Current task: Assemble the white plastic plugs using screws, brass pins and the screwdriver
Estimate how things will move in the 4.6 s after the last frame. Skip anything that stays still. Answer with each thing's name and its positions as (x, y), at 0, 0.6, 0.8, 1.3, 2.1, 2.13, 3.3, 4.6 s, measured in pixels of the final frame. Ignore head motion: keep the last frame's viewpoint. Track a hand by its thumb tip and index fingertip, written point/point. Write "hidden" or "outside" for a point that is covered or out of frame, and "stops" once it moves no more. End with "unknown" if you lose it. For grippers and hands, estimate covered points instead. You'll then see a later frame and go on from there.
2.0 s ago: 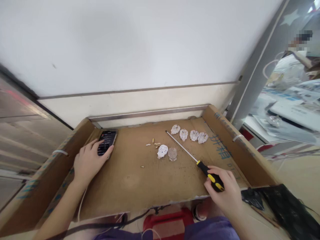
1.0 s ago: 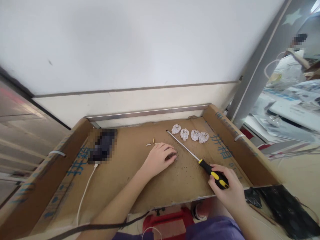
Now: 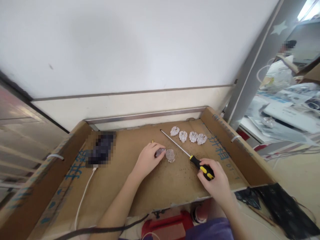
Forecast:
black and yellow screwdriver: (193, 159) (193, 159) (192, 158) (193, 159) (193, 158) (193, 158) (217, 144) (217, 132)
left hand: (164, 151)/(166, 150) (147, 153)/(148, 147) (139, 164)/(140, 159) (148, 147)/(147, 148) (171, 158)/(173, 157) stops
right hand: (202, 170)/(201, 165) (202, 170)/(201, 164) (202, 170)/(201, 164) (202, 170)/(201, 165) (202, 170)/(201, 165) (202, 170)/(201, 165) (223, 143)/(235, 136) (231, 99)/(244, 99)

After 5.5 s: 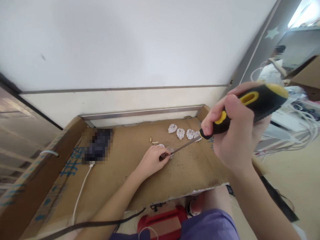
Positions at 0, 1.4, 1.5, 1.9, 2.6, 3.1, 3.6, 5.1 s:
black and yellow screwdriver: (213, 128) (219, 130) (220, 131) (226, 133) (208, 134) stops
white plastic plug: (161, 147) (162, 153) (161, 151) (161, 151) (162, 154) (161, 148) (161, 153) (162, 154)
left hand: (169, 156)/(170, 157) (169, 154)/(170, 148) (169, 151)/(168, 145) (161, 145)/(162, 142) (169, 153)/(168, 154) (167, 155)/(168, 155) (168, 154)/(171, 152) (166, 153)/(170, 146)

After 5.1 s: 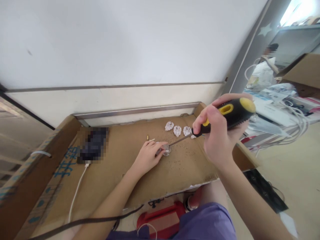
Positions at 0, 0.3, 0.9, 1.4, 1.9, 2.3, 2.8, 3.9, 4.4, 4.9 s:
black and yellow screwdriver: (202, 128) (205, 126) (199, 124) (186, 113) (178, 111) (173, 115) (165, 114) (172, 115) (170, 111) (187, 115)
left hand: (163, 151)/(167, 144) (163, 151)/(167, 144) (163, 153)/(167, 143) (164, 153)/(168, 144) (165, 153)/(167, 145) (166, 153)/(167, 146) (166, 152)/(167, 148) (167, 152)/(165, 150) (168, 151)/(165, 151) (167, 153)/(166, 154)
right hand: (208, 107)/(218, 108) (214, 101)/(226, 101) (205, 96)/(216, 99) (210, 72)/(198, 66) (178, 91)/(172, 77) (161, 95)/(162, 85) (157, 103)/(154, 93) (144, 88)/(155, 89) (143, 60)/(146, 76) (190, 58)/(192, 87)

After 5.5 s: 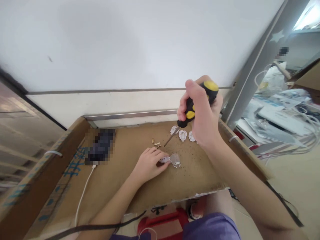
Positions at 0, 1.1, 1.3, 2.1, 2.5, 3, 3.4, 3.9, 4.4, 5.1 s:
black and yellow screwdriver: (185, 120) (219, 121) (247, 130) (246, 132) (243, 133) (241, 132) (235, 137) (234, 138) (231, 139) (229, 136)
white plastic plug: (165, 159) (156, 150) (154, 147) stops
left hand: (170, 162)/(169, 158) (165, 151)/(163, 145) (172, 153)/(172, 150) (180, 159)/(181, 153) (181, 161)/(182, 156) (181, 163)/(183, 157) (182, 163)/(184, 155) (181, 164)/(184, 156) (183, 165)/(184, 156) (179, 165)/(177, 163)
right hand: (187, 79)/(192, 99) (268, 59)/(256, 91) outside/(309, 95) outside/(298, 102) outside/(294, 103) (305, 70)/(285, 101) (287, 76)/(275, 108) (290, 77)/(273, 107) (285, 79)/(270, 109) (275, 76)/(260, 109)

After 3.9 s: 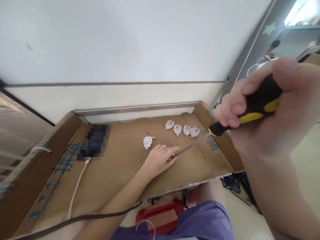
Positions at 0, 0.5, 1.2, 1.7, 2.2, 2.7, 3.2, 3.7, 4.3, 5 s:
black and yellow screwdriver: (221, 126) (218, 127) (216, 124) (219, 125) (217, 124) (213, 121) (207, 119) (202, 115) (207, 118) (212, 119)
translucent plastic plug cover: (170, 157) (171, 157) (171, 154) (171, 154) (171, 154) (172, 153) (172, 154) (173, 154) (175, 155) (180, 157)
left hand: (175, 157)/(178, 149) (176, 158)/(178, 149) (173, 158)/(171, 157) stops
right hand: (272, 62)/(256, 93) (267, 63)/(254, 96) (258, 61)/(245, 96) (261, 62)/(251, 93) (253, 66)/(242, 96) (281, 42)/(231, 84) (233, 78)/(228, 50) (206, 103)/(186, 78) (190, 100)/(212, 100) unknown

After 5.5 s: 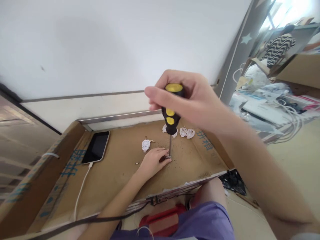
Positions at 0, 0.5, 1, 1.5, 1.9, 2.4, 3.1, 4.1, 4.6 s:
black and yellow screwdriver: (171, 125) (176, 119) (175, 119) (178, 123) (180, 121) (173, 118) (179, 120) (193, 122) (195, 123)
translucent plastic plug cover: (167, 156) (171, 141) (168, 149) (168, 152) (168, 152) (167, 153) (166, 155) (166, 149) (165, 146)
left hand: (172, 161)/(170, 158) (101, 146)/(93, 144) (171, 159)/(171, 157) (170, 157)/(170, 157) (169, 158)/(169, 158) (169, 158)/(169, 159) (169, 158)/(169, 158) (168, 154)/(169, 152) (103, 152)/(92, 150)
right hand: (141, 96)/(162, 111) (152, 79)/(172, 100) (154, 82)/(173, 97) (185, 75)/(181, 95) (178, 71)/(185, 94) (159, 68)/(175, 90) (167, 97)/(188, 100) (190, 120)/(202, 109) (192, 121)/(204, 111)

